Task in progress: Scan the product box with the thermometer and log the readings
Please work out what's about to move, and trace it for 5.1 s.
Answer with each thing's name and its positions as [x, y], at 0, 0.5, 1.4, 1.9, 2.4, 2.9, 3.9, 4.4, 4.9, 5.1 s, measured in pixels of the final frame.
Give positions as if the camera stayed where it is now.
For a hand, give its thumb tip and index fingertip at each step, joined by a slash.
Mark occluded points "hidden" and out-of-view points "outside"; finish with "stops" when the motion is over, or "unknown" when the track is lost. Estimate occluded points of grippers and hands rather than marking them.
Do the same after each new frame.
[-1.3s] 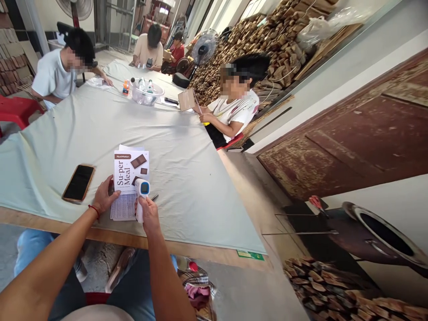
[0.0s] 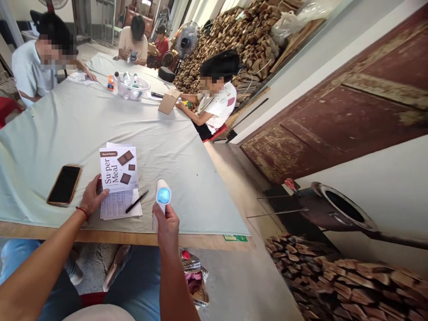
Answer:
white and blue infrared thermometer: [162, 199] [170, 201] [172, 208] stops
black pen: [136, 202] [136, 202] [143, 201] [132, 225] [132, 225] [131, 224] [132, 223] [133, 224] [139, 222] [145, 221]
right hand: [154, 203]/[154, 208] [164, 206]/[170, 201] [149, 208]/[148, 209] [132, 218]/[132, 221] [130, 219]/[130, 223] [131, 219]/[131, 223] [133, 219]/[133, 223] [134, 218]/[135, 223] [135, 208]/[135, 201] [132, 206]/[131, 198]

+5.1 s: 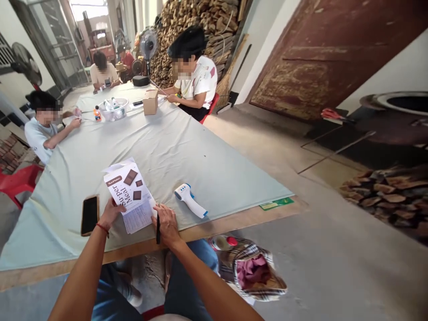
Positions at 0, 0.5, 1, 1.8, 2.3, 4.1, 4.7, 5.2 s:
white and blue infrared thermometer: [189, 200] [189, 200] [189, 200] [189, 200] [189, 200] [185, 198] [158, 197] [124, 198]
black pen: [158, 226] [154, 226] [155, 226] [158, 227] [163, 226] [161, 208] stops
white Super Meal product box: [126, 186] [94, 167] [102, 174] [102, 177] [102, 177] [111, 182] [112, 185] [116, 186]
printed paper log sheets: [137, 211] [137, 211] [137, 211] [135, 194] [136, 206] [134, 220] stops
left hand: [126, 208]/[123, 198] [105, 184]/[92, 181] [117, 196]/[112, 192] [130, 195]/[125, 188] [133, 206]/[128, 197] [104, 195]/[99, 185] [112, 199]/[108, 193] [113, 201]/[109, 193]
right hand: [154, 216]/[151, 209] [153, 214]/[150, 206] [153, 215]/[150, 206] [154, 215]/[152, 206] [157, 214]/[155, 207] [185, 204]/[188, 197] [156, 199]/[156, 202] [123, 200]/[128, 208]

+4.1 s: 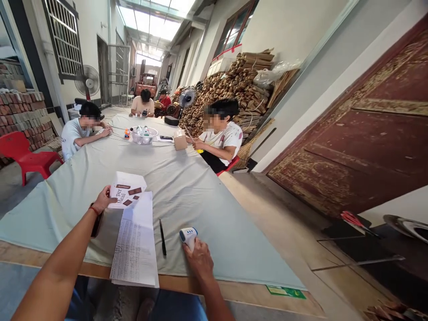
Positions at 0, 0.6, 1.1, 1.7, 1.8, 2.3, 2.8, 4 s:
white and blue infrared thermometer: [189, 238] [169, 225] [137, 212] [137, 211] [137, 210] [173, 217] [188, 228] [193, 236]
white Super Meal product box: [127, 192] [126, 195] [128, 198] [128, 197] [128, 196] [129, 193] [132, 195] [135, 200]
left hand: [116, 201]/[113, 190] [121, 208]/[118, 201] [120, 211]/[118, 201] [121, 210]/[118, 200] [123, 210]/[118, 200] [126, 209]/[119, 200] [128, 210]/[122, 199] [135, 224]/[116, 197]
right hand: [187, 244]/[192, 239] [165, 226]/[163, 229] [134, 213]/[134, 223] [133, 212]/[134, 224] [132, 213]/[134, 223] [168, 222]/[167, 222] [185, 234]/[190, 229] [163, 233]/[164, 226]

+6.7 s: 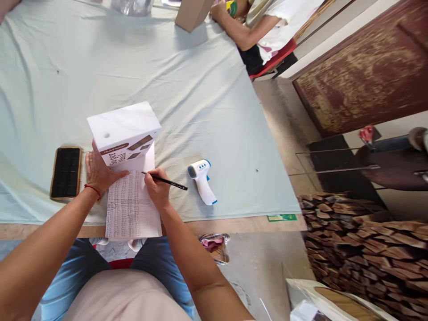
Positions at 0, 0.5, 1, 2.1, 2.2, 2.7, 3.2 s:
black pen: [165, 181] [166, 182] [165, 182] [164, 181] [164, 181] [177, 181] [169, 179]
right hand: [147, 173]/[149, 178] [148, 174]/[150, 179] [148, 174]/[149, 179] [147, 175]/[148, 179] [147, 175]/[148, 179] [159, 173]/[160, 177] [152, 171]/[152, 176]

